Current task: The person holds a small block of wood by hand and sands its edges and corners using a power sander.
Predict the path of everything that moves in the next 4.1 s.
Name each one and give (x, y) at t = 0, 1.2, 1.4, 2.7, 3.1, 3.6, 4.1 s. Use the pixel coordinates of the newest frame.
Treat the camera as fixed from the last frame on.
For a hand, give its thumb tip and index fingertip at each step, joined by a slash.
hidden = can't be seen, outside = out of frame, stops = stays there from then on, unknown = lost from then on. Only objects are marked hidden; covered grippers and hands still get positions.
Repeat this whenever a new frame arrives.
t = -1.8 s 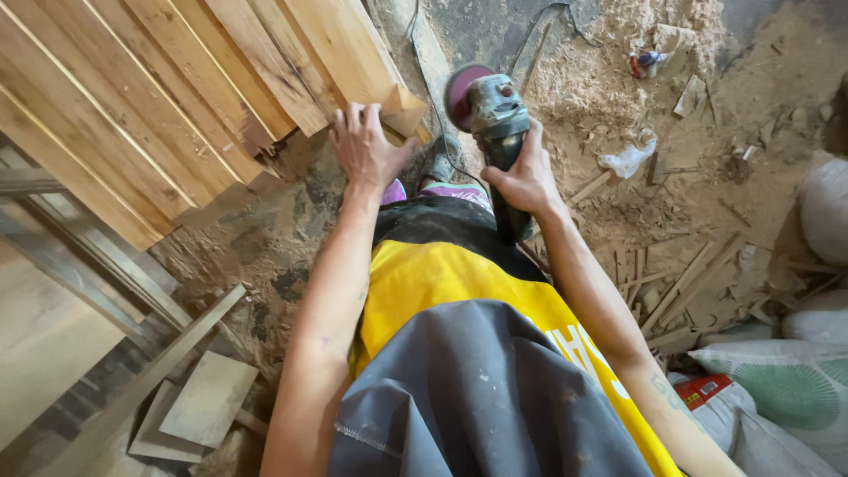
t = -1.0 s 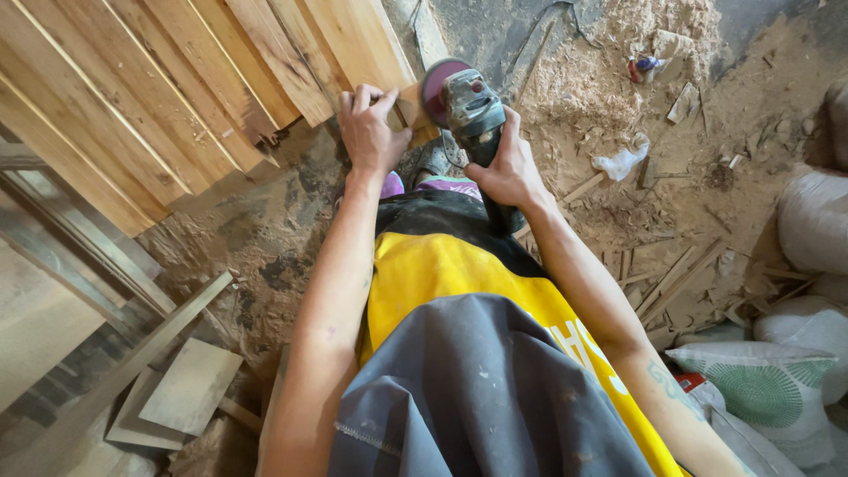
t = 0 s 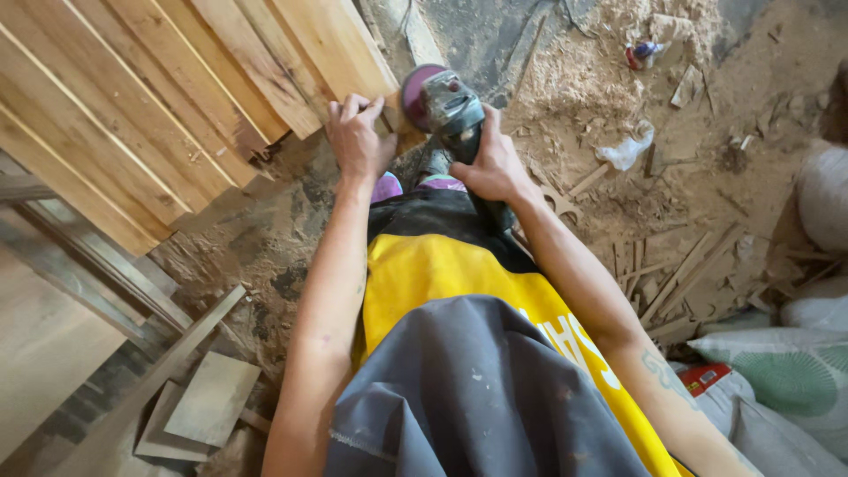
angle grinder with sanding disc: (460, 130) (480, 132) (470, 132) (486, 128) (504, 145) (500, 159) (491, 147)
small pyramid-shaped wood block: (395, 114) (408, 114) (402, 116) (410, 112) (406, 114) (412, 114) (414, 114)
left hand: (394, 133)/(385, 96) (406, 136)/(389, 102) (405, 138)/(394, 107) (407, 138)/(394, 110) (406, 140)/(394, 104) (403, 137)/(399, 112) (402, 136)/(401, 115)
right hand: (459, 168)/(489, 105) (474, 169)/(506, 107) (466, 170)/(496, 105) (477, 159)/(511, 102) (505, 157)/(499, 131) (503, 147)/(481, 156) (489, 128)/(470, 145)

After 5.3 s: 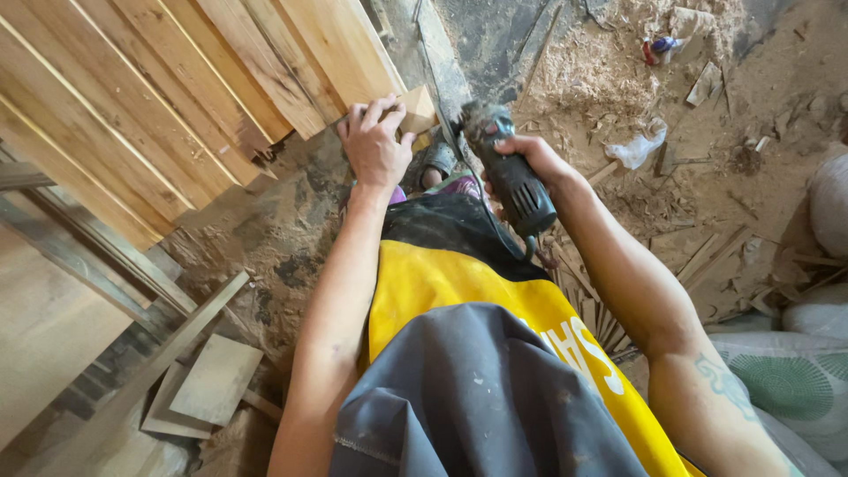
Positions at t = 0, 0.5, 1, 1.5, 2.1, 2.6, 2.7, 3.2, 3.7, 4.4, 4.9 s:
angle grinder with sanding disc: (504, 162) (523, 171) (510, 161) (503, 155) (504, 159) (513, 177) (518, 178) (514, 175) (507, 170) (493, 161) (505, 170)
small pyramid-shaped wood block: (416, 110) (403, 123) (416, 113) (419, 115) (421, 118) (410, 115) (402, 119) (418, 112) (425, 119) (420, 128) (419, 92)
left hand: (412, 137)/(404, 111) (405, 144)/(387, 104) (413, 136)/(405, 103) (413, 139)/(410, 108) (414, 140)/(410, 111) (417, 136)/(393, 113) (415, 129)/(383, 116) (415, 142)/(404, 103) (414, 142)/(413, 113) (397, 141)/(400, 129) (411, 127)/(399, 96)
right hand: (502, 149)/(489, 164) (525, 154)/(504, 175) (509, 148)/(487, 159) (500, 139)/(484, 157) (499, 143)/(484, 164) (509, 165)/(495, 178) (514, 164)/(499, 177) (513, 160)/(494, 173) (505, 153)/(486, 164) (493, 150)/(479, 164) (501, 152)/(485, 163)

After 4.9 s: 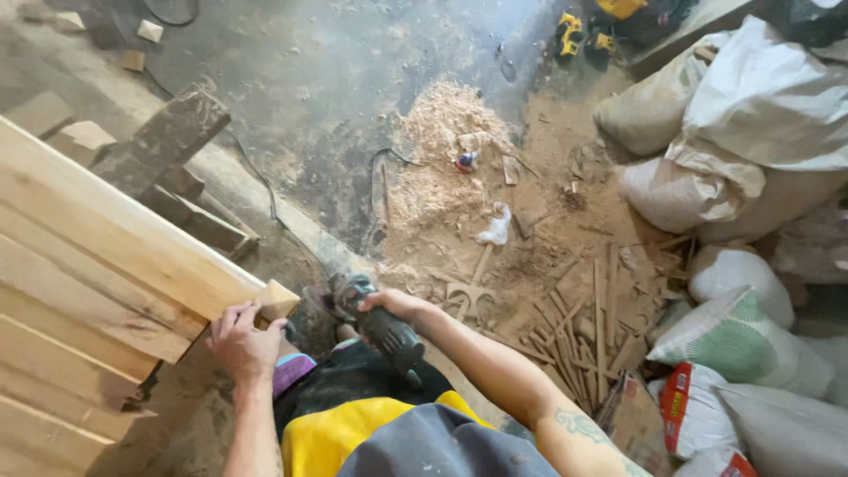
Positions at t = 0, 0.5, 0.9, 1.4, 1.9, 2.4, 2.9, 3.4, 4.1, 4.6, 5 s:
angle grinder with sanding disc: (378, 318) (393, 296) (376, 311) (368, 311) (365, 307) (373, 320) (390, 313) (404, 301) (417, 316) (363, 341) (356, 342)
small pyramid-shaped wood block: (277, 299) (263, 306) (275, 308) (282, 314) (289, 312) (283, 315) (265, 326) (231, 324) (200, 162) hidden hidden
left hand: (283, 326)/(261, 310) (271, 329)/(234, 300) (282, 331)/(259, 307) (282, 334)/(268, 311) (284, 333)/(273, 313) (285, 336)/(269, 314) (275, 334)/(253, 328) (210, 355)/(246, 316) (187, 186)/(157, 157) outside outside
right hand: (365, 307)/(360, 321) (387, 286)/(382, 298) (370, 299)/(363, 314) (359, 301)/(353, 314) (355, 297)/(352, 315) (362, 311)/(362, 331) (386, 303)/(379, 316) (407, 292)/(387, 295) (424, 312)/(399, 307) (371, 333)/(354, 328) (366, 358)/(353, 341)

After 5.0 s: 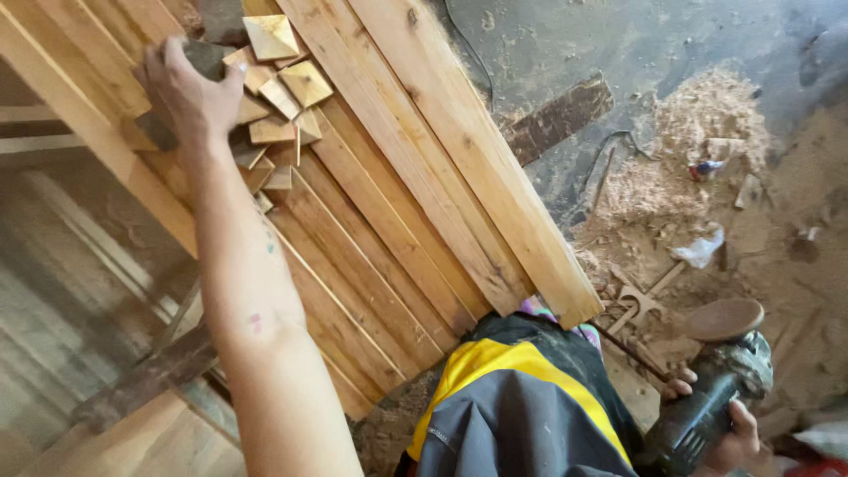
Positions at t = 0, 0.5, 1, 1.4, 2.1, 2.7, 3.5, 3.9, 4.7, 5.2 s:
angle grinder with sanding disc: (713, 387) (712, 379) (705, 385) (715, 379) (736, 388) (779, 385) outside outside (678, 295) (668, 296)
small pyramid-shaped wood block: hidden hidden hidden hidden hidden hidden (529, 302) (606, 286) stops
pile of small wood blocks: (258, 99) (241, 100) (325, 207) (351, 221) (356, 238) (493, 348) stops
left hand: (241, 69)/(191, 45) (266, 59)/(210, 20) (364, 195)/(314, 159) (194, 140)/(86, 105) (325, 206)/(280, 194) (299, 272)/(265, 249) (537, 318)/(515, 295) (611, 298)/(599, 274) (606, 300)/(589, 278) (604, 299)/(592, 276)
right hand: (737, 413)/(697, 379) (738, 414)/(698, 372) (737, 410)/(696, 385) (744, 400)/(703, 375) (769, 417)/(730, 391) (813, 435)/(772, 404) outside/(835, 403) outside (679, 325)/(690, 286) (669, 324)/(677, 288)

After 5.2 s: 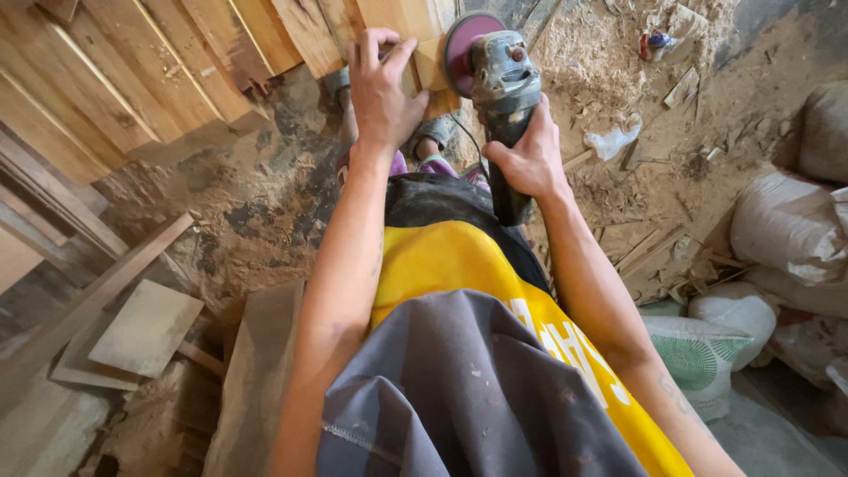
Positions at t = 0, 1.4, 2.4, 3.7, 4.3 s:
angle grinder with sanding disc: (504, 106) (507, 104) (506, 105) (529, 114) (508, 105)
left hand: (425, 93)/(412, 43) (427, 89)/(410, 37) (422, 93)/(408, 47) (409, 73)/(380, 4) (424, 88)/(399, 40)
right hand: (490, 144)/(518, 99) (491, 138)/(525, 97) (490, 142)/(525, 94) (510, 142)/(544, 103) (490, 141)/(526, 97)

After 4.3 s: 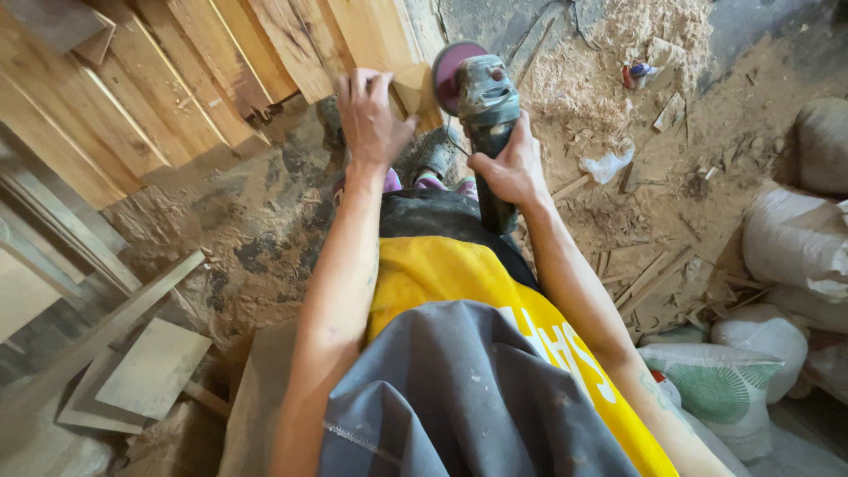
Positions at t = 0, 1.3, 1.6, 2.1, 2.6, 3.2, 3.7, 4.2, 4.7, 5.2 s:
angle grinder with sanding disc: (489, 122) (543, 108) (529, 124) (503, 141) (497, 135) (500, 150) (528, 156) (501, 153) (498, 143) (502, 134)
small pyramid-shaped wood block: (413, 89) (432, 84) (419, 83) (419, 85) (419, 90) (420, 92) (413, 95) (418, 93) stops
left hand: (413, 113)/(387, 72) (412, 102)/(408, 60) (414, 106)/(403, 68) (411, 110)/(405, 67) (394, 99)/(406, 76) (400, 107)/(408, 73) (419, 115)/(387, 81) (413, 110)/(405, 77) (414, 109)/(404, 88) (407, 109)/(408, 88)
right hand: (475, 154)/(505, 114) (525, 139)/(526, 105) (528, 132)/(525, 109) (505, 140)/(493, 112) (500, 127)/(489, 103) (498, 141)/(487, 118) (529, 151)/(520, 134) (503, 141)/(492, 120) (495, 133)/(483, 113) (496, 122)/(486, 103)

